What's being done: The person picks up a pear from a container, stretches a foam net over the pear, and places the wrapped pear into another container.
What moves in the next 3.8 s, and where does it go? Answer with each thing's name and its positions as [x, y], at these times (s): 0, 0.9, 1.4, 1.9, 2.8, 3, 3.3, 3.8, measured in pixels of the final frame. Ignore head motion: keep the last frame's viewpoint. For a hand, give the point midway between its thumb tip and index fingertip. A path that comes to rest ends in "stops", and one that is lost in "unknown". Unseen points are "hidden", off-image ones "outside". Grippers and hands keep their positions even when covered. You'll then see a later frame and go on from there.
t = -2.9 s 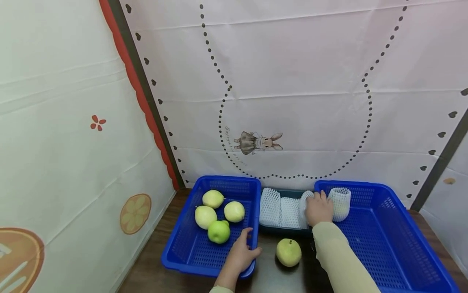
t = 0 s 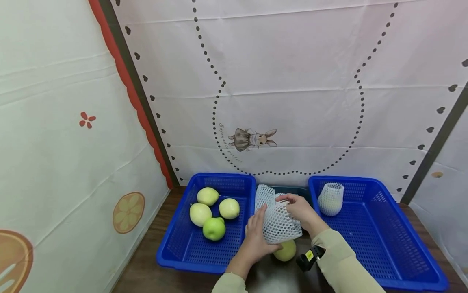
yellow-green pear: [285, 251] [285, 251] [285, 251] [283, 245] [281, 247] [278, 244] [276, 242] [274, 240]
white foam net sleeve: [281, 222] [263, 214] [262, 215] [260, 215] [254, 213] stops
left hand: [264, 222] [254, 219] [254, 217] [252, 217] [247, 214] [245, 214] [244, 213] [241, 211]
right hand: [273, 204] [274, 194] [271, 218] [271, 238] [271, 246] [267, 243] [264, 239] [261, 237]

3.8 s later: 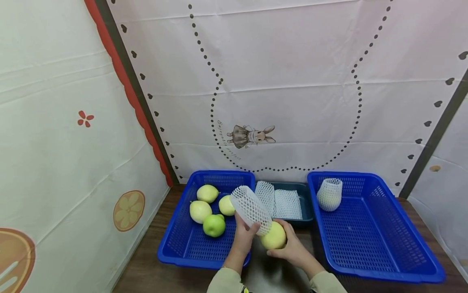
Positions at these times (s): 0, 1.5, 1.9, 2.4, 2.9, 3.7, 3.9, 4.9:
yellow-green pear: [273, 236] [268, 221] [266, 219] [267, 220] [268, 215] stops
white foam net sleeve: [251, 209] [258, 209] [260, 211] [266, 212] [268, 209] stops
left hand: [240, 207] [252, 213] [255, 215] stops
right hand: [260, 233] [262, 224] [268, 216] [269, 214] [270, 214] [271, 213] [273, 213] [264, 209]

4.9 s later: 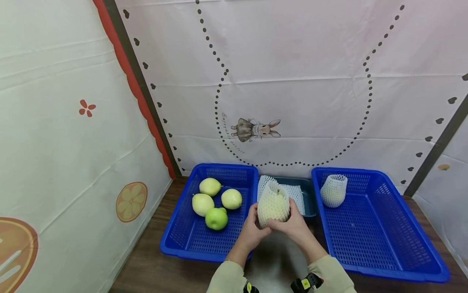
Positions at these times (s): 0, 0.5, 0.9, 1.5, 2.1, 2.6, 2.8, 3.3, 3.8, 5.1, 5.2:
yellow-green pear: [273, 208] [331, 174] [387, 185] [367, 195] stops
white foam net sleeve: [273, 204] [332, 171] [388, 184] [368, 193] stops
yellow-green pear: [203, 204] [203, 204] [203, 204] [203, 204] [203, 204] [203, 204] [203, 204] [203, 204] [203, 204] [210, 218] [209, 219]
left hand: [259, 211] [261, 208] [260, 209] [263, 221] [263, 222] [263, 222] [263, 222] [263, 220] [264, 220] [205, 215] [204, 216]
right hand: [267, 205] [323, 175] [376, 184] [360, 198] [355, 198] [358, 201] [366, 202] [338, 210] [311, 214] stops

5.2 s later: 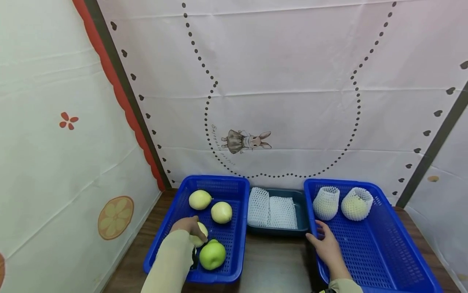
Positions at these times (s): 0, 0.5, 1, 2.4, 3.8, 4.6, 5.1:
yellow-green pear: [198, 234] [195, 228] [207, 219] [234, 211] [265, 224] [274, 229] [277, 234]
left hand: [193, 229] [193, 223] [203, 212] [232, 201] [261, 211] [269, 225] [271, 230]

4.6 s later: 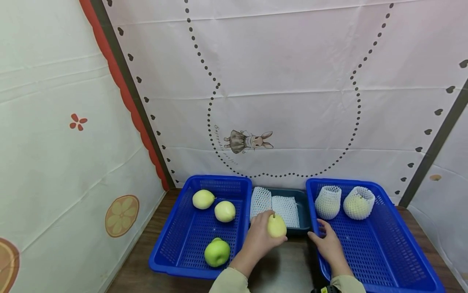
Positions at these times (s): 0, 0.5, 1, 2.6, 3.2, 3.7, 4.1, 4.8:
yellow-green pear: [276, 227] [278, 232] [280, 241] [280, 248] stops
left hand: [270, 223] [273, 228] [273, 238] [273, 245] [249, 232] [241, 231] stops

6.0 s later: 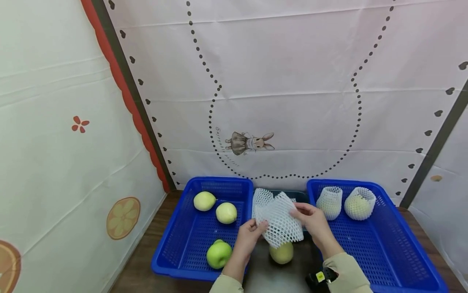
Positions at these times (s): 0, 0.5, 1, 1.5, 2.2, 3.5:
yellow-green pear: [282, 251] [282, 251] [280, 250] [281, 249] [275, 241] [269, 226]
white foam net sleeve: [279, 220] [252, 215] [248, 217] [250, 217] [249, 218] [264, 217]
left hand: [257, 219] [244, 208] [229, 206] [235, 206] [235, 208] [253, 215]
right hand: [281, 206] [274, 206] [270, 233] [271, 247] [266, 235] [269, 219]

